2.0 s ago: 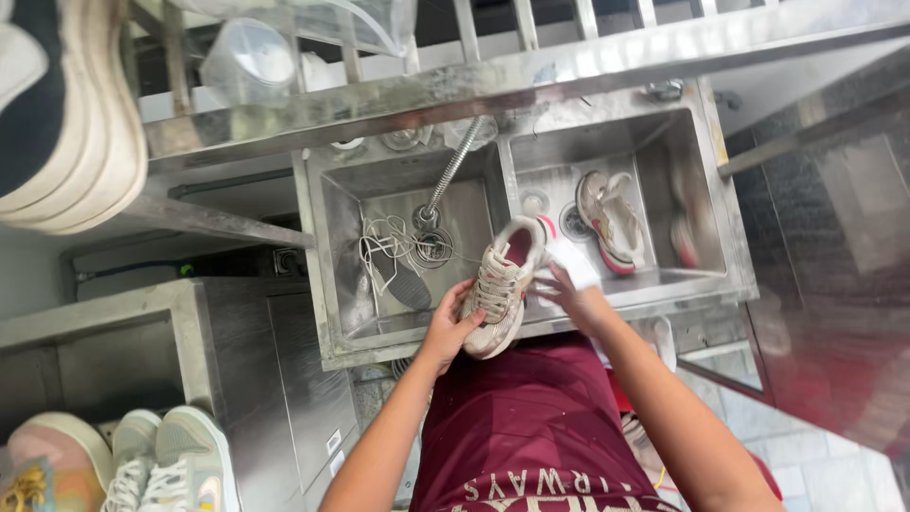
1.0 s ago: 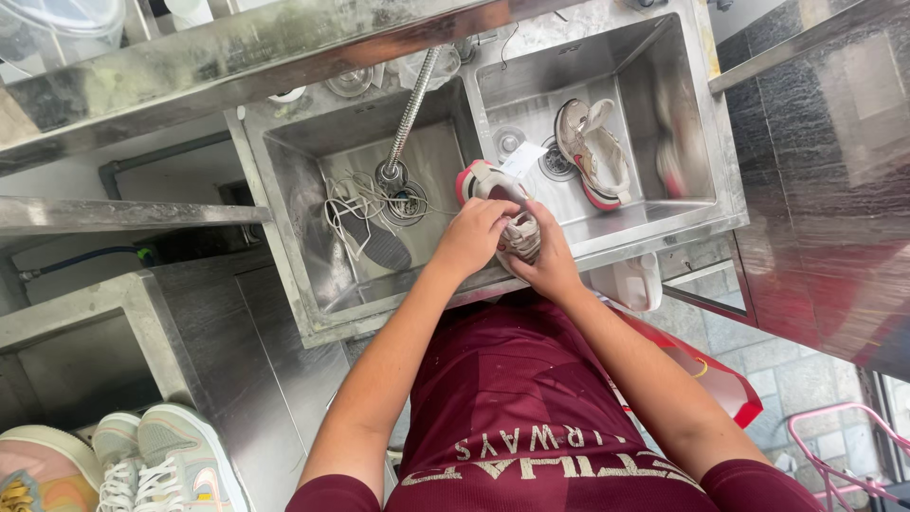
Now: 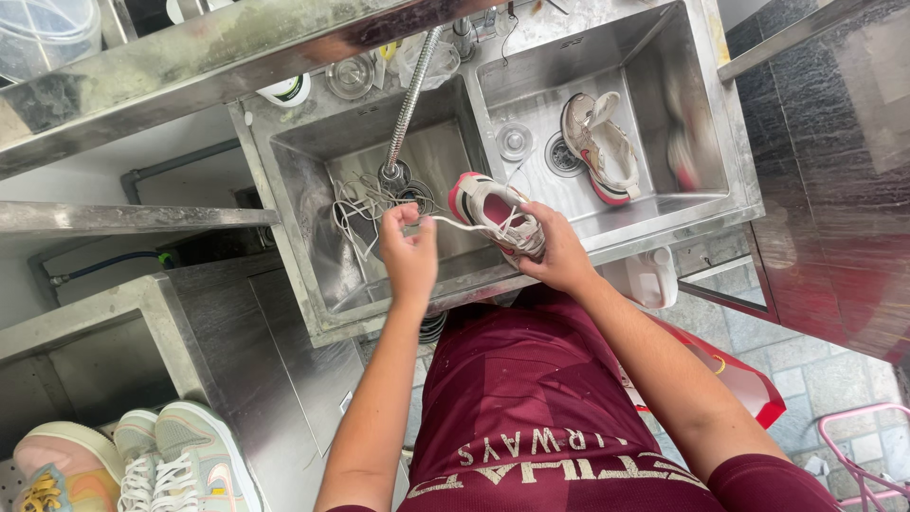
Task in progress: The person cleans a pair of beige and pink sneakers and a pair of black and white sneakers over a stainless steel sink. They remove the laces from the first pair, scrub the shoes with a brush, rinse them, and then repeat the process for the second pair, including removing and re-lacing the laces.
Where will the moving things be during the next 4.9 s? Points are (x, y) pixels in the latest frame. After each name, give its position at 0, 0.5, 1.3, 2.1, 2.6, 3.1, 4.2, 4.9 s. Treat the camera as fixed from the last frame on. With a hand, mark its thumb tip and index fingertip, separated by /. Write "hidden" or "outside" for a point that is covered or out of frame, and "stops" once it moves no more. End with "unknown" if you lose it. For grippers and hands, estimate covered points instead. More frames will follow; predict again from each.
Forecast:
white shoelace: (483, 228) (512, 227) (526, 234) (525, 232) (522, 230) (523, 231) (513, 237) (516, 239)
left hand: (429, 217)/(418, 209) (494, 208)/(505, 225) (492, 222)/(489, 216) (526, 230)/(526, 222) (505, 236)/(511, 238) (531, 221)/(514, 215) (509, 219)/(507, 220) (509, 219)/(509, 216)
right hand: (521, 259)/(525, 206) (517, 261)/(528, 202) (538, 221)/(537, 210) (530, 239)/(536, 207) (539, 236)/(538, 203) (530, 236)/(532, 196) (527, 235)/(529, 201) (529, 212)/(524, 192)

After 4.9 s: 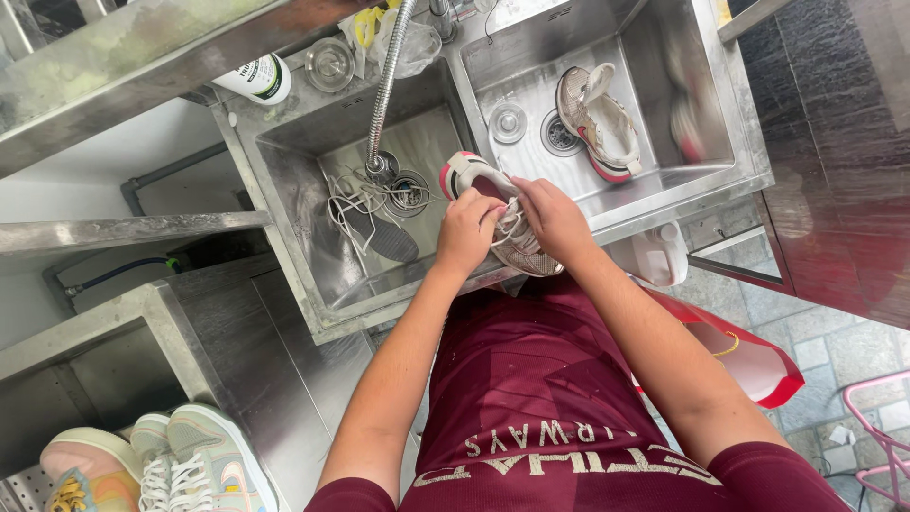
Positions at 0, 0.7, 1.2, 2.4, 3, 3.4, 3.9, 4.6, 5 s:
beige and pink sneaker: (502, 213) (490, 207) (511, 220) (532, 226) (543, 209) (531, 200) (523, 208) (522, 220) (527, 214)
white shoelace: (510, 230) (507, 252) (510, 256) (545, 250) (557, 231) (549, 230) (541, 218) (536, 237) (538, 223)
left hand: (502, 210)/(501, 207) (472, 226)/(480, 222) (508, 221)/(499, 210) (518, 226)/(512, 222) (535, 222)/(530, 222) (536, 201)/(530, 198) (530, 207)/(524, 194) (510, 209)/(509, 205) (518, 227)/(515, 210)
right hand: (522, 201)/(516, 181) (496, 230)/(504, 222) (513, 222)/(508, 208) (566, 218)/(564, 215) (555, 255)/(545, 216) (532, 213)/(523, 206) (539, 169)/(513, 176) (520, 219)/(516, 195) (526, 189)/(528, 189)

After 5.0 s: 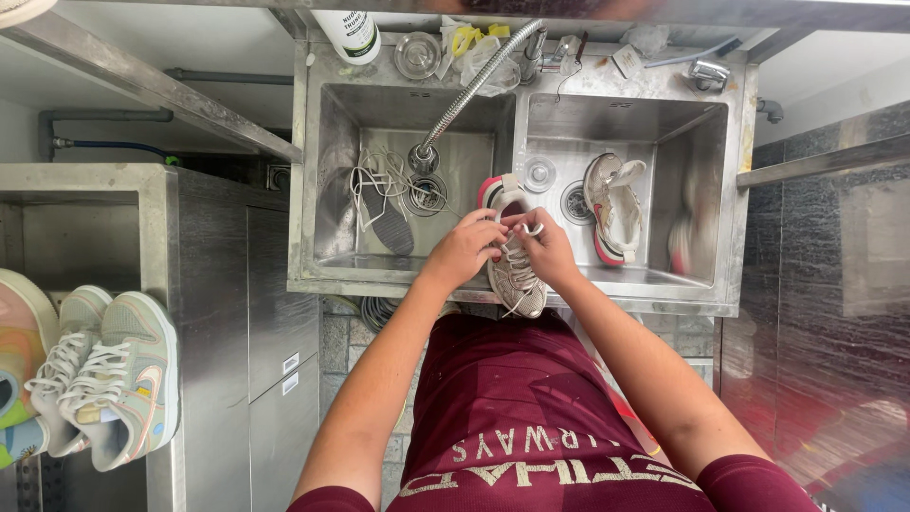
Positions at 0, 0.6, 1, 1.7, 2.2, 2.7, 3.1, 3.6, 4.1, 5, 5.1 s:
beige and pink sneaker: (510, 249) (508, 246) (517, 235) (518, 236) (522, 234) (522, 236) (526, 233) (522, 234) (523, 213) (540, 195) (538, 197)
white shoelace: (518, 260) (517, 260) (492, 237) (520, 254) (537, 247) (547, 243) (537, 259) (533, 254) (528, 238) (525, 226) (524, 223)
left hand: (499, 257)/(502, 241) (510, 262)/(500, 255) (369, 215)/(375, 236) (511, 271)/(519, 221) (517, 261)/(513, 230) (519, 263)/(517, 235) (528, 260)/(537, 238) (528, 265)/(530, 248) (533, 235)/(520, 228) (542, 240)/(519, 224) (536, 230)/(520, 222)
right hand: (518, 228)/(520, 229) (523, 262)/(519, 222) (537, 257)/(537, 217) (532, 247)/(538, 238) (585, 241)/(582, 240) (620, 209)/(618, 215) (580, 225)/(579, 228) (524, 266)/(549, 206) (519, 243)/(549, 194) (538, 239)/(564, 178) (533, 235)/(559, 179)

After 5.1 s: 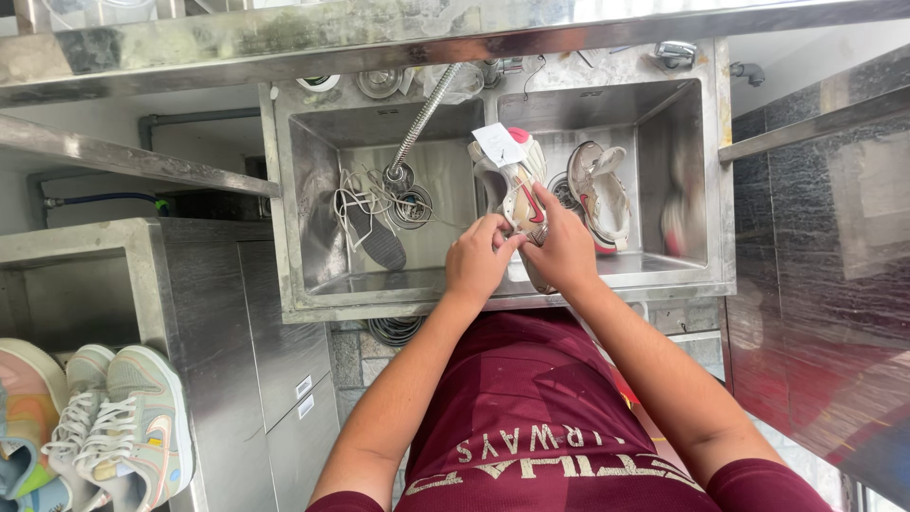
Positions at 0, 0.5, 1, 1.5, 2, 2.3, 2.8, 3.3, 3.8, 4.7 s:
beige and pink sneaker: (520, 205) (517, 214) (519, 218) (527, 214) (524, 221) (544, 199) (525, 202) (532, 180) (520, 187) (521, 197)
white shoelace: (509, 233) (517, 254) (508, 235) (529, 235) (518, 254) (522, 234) (523, 220) (508, 202) (499, 210) (515, 225)
left hand: (522, 238)/(506, 233) (524, 258)/(504, 260) (515, 234)/(511, 247) (552, 298)/(556, 300) (508, 252)/(511, 236) (486, 288)/(474, 274) (505, 217)/(504, 216) (514, 235)/(501, 229) (488, 208)/(492, 213) (507, 215)/(496, 216)
right hand: (521, 243)/(539, 185) (520, 249)/(544, 199) (516, 245)/(540, 210) (527, 230)/(540, 191) (528, 247)/(537, 196) (545, 220)/(563, 169) (528, 228)/(548, 173) (541, 207)/(557, 155) (525, 218)/(544, 163) (526, 221)/(546, 172)

